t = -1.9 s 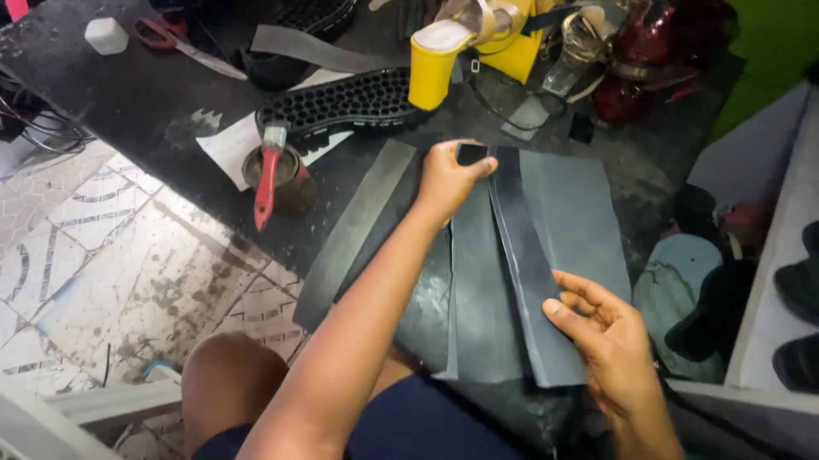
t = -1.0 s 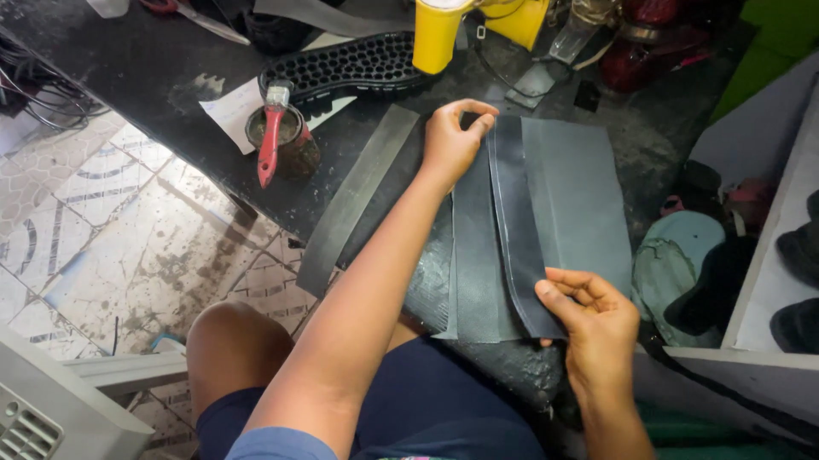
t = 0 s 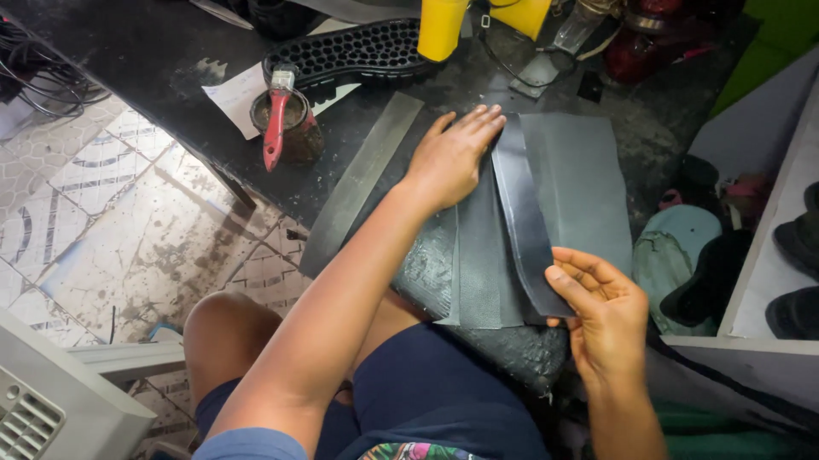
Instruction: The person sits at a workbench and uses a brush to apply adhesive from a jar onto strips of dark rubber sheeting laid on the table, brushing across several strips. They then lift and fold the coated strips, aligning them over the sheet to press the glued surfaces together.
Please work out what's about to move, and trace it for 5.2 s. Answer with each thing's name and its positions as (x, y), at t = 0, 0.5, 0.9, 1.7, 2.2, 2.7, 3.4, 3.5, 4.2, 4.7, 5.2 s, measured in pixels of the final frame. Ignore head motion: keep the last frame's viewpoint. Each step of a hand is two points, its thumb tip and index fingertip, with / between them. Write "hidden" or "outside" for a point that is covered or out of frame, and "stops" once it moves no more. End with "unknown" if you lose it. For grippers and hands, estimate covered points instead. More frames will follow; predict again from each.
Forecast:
dark rubber strip: (523, 217) (515, 212) (512, 215) (511, 215) (510, 221) (513, 223) (507, 219) stops
right hand: (553, 272)/(556, 252) (547, 275)/(552, 262) (543, 287)/(548, 268) (550, 295)/(559, 278) (547, 301)/(556, 285) (555, 301)/(564, 285) (544, 305)/(552, 292) stops

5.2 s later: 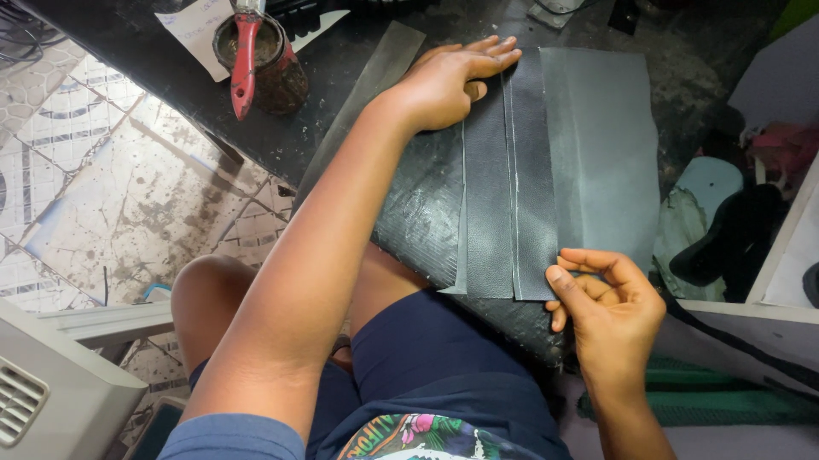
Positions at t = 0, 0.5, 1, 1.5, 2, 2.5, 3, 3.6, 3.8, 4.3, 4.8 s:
dark rubber strip: (531, 175) (538, 173) (542, 171) (559, 166) (584, 152) (623, 266) stops
left hand: (480, 92)/(519, 49) (479, 93)/(520, 49) (479, 93)/(519, 48) (477, 90)/(521, 37) (547, 174)/(529, 116) (610, 143)/(545, 57) (607, 169)/(536, 84) (571, 342)/(550, 254) (557, 356)/(547, 271) (596, 178)/(539, 96) (595, 115)/(537, 39)
right hand: (554, 271)/(567, 255) (553, 270)/(565, 254) (551, 270)/(566, 256) (548, 273)/(573, 258) (566, 252)/(569, 248) (593, 259)/(587, 256) (654, 276)/(610, 262) (702, 323)/(631, 287) (699, 321)/(632, 282) (697, 314)/(629, 278) (693, 308)/(627, 273)

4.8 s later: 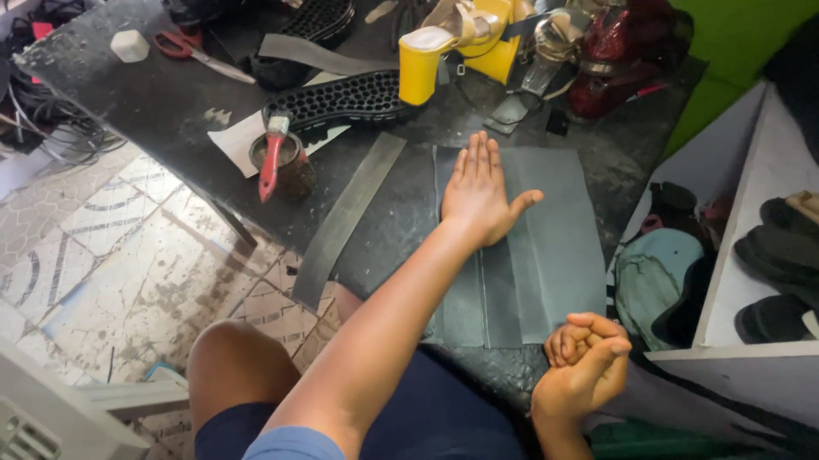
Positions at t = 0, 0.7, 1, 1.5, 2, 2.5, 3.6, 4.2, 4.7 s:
large grey rubber sheet: (535, 243) (535, 243) (535, 243) (535, 243) (535, 243) (535, 243) (535, 243) (532, 241) (526, 220)
left hand: (542, 192)/(490, 137) (540, 393)/(508, 299) (501, 429)/(497, 353) (494, 431)/(495, 368) (422, 260)/(427, 226) (534, 228)/(486, 168) (518, 408)/(510, 322) (418, 335)/(417, 361) (424, 321)/(441, 356)
right hand: (626, 347)/(576, 321) (594, 258)/(576, 244) (425, 297)/(448, 228) (404, 188)/(439, 135) (414, 364)/(457, 270) (497, 384)/(496, 369) (669, 379)/(596, 336) (593, 292)/(591, 300) (576, 201)/(569, 207)

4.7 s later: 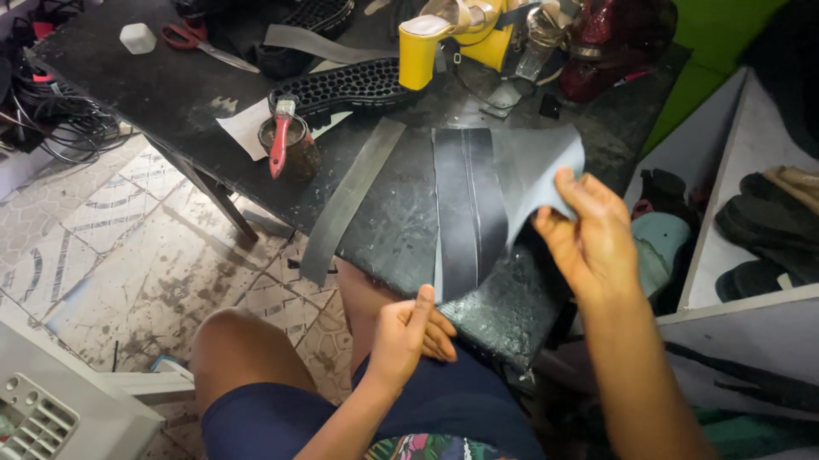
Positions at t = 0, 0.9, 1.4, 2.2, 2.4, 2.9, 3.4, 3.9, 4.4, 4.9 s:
dark rubber strip: (490, 213) (462, 233) (477, 181) (461, 179) stops
large grey rubber sheet: (522, 189) (498, 244) (509, 197) (518, 202) (517, 199) (484, 186) stops
red-handled brush: (280, 138) (280, 138) (280, 138) (280, 138) (280, 138) (280, 138) (286, 161) (371, 89) (379, 76) outside
adhesive tin with lid: (292, 148) (292, 148) (292, 148) (292, 148) (292, 148) (292, 148) (292, 148) (292, 148) (287, 141) (297, 130)
left hand: (428, 291)/(443, 327) (415, 244)/(424, 227) (440, 175)/(429, 137) (517, 167)/(488, 115) (516, 164)/(486, 113) (495, 266)/(463, 198) (427, 375)/(427, 313) (255, 137)/(205, 92) (301, 136)/(286, 110) (307, 119)/(265, 76)
right hand: (567, 172)/(561, 177) (553, 315)/(550, 320) (549, 270)/(562, 292) (560, 281)/(573, 304) (561, 275)/(573, 301) (542, 179)/(540, 198) (301, 191)/(253, 138) (384, 57)/(371, 52) (409, 65)/(383, 62) outside

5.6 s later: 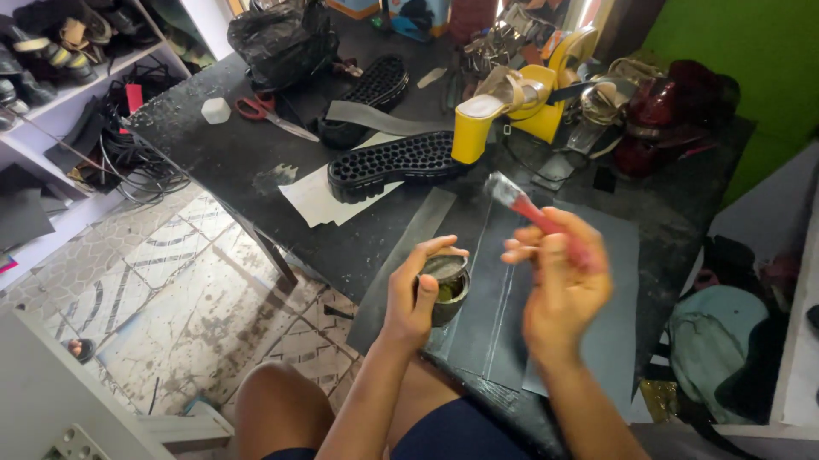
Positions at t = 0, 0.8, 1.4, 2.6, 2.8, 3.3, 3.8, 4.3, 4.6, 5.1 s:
red-handled brush: (535, 215) (476, 322) (479, 326) (532, 289) (527, 294) (544, 306) (498, 338) (511, 339) (542, 296) (631, 256)
adhesive tin with lid: (444, 286) (449, 316) (452, 315) (458, 318) (461, 313) (459, 318) (464, 322) (459, 314) (468, 313) (375, 229)
left hand: (431, 277)/(450, 239) (411, 284)/(464, 272) (432, 297)/(474, 275) (443, 281)/(475, 278) (450, 271)/(479, 281) (425, 276)/(477, 288) (430, 299)/(482, 277) (423, 282)/(469, 276) (442, 282)/(477, 269) (335, 203)/(369, 189)
right hand: (553, 240)/(545, 216) (476, 324)/(483, 313) (457, 327)/(463, 319) (563, 260)/(547, 274) (549, 258)/(538, 277) (585, 298)/(570, 294) (472, 332)/(476, 315) (521, 343)/(523, 332) (576, 270)/(564, 277) (622, 265)/(617, 266)

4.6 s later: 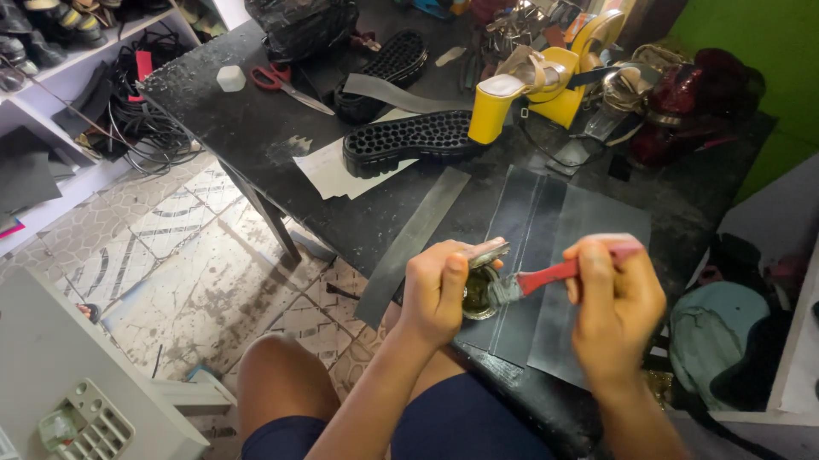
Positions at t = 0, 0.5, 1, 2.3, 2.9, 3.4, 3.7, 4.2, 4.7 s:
red-handled brush: (553, 273) (644, 240) (755, 239) (590, 369) (590, 360) (582, 370) (606, 358) (606, 366) (598, 257)
adhesive tin with lid: (479, 286) (386, 199) (367, 200) stops
left hand: (457, 251)/(492, 242) (349, 167)/(383, 156) (318, 176)/(350, 160) (540, 384)/(540, 370) stops
right hand: (596, 246)/(582, 252) (636, 247)/(630, 247) (797, 243)/(768, 262) (571, 374)/(577, 365) (578, 364)/(583, 357) (569, 375)/(570, 368) (592, 361)/(593, 354) (586, 369)/(595, 361) (589, 268)/(592, 263)

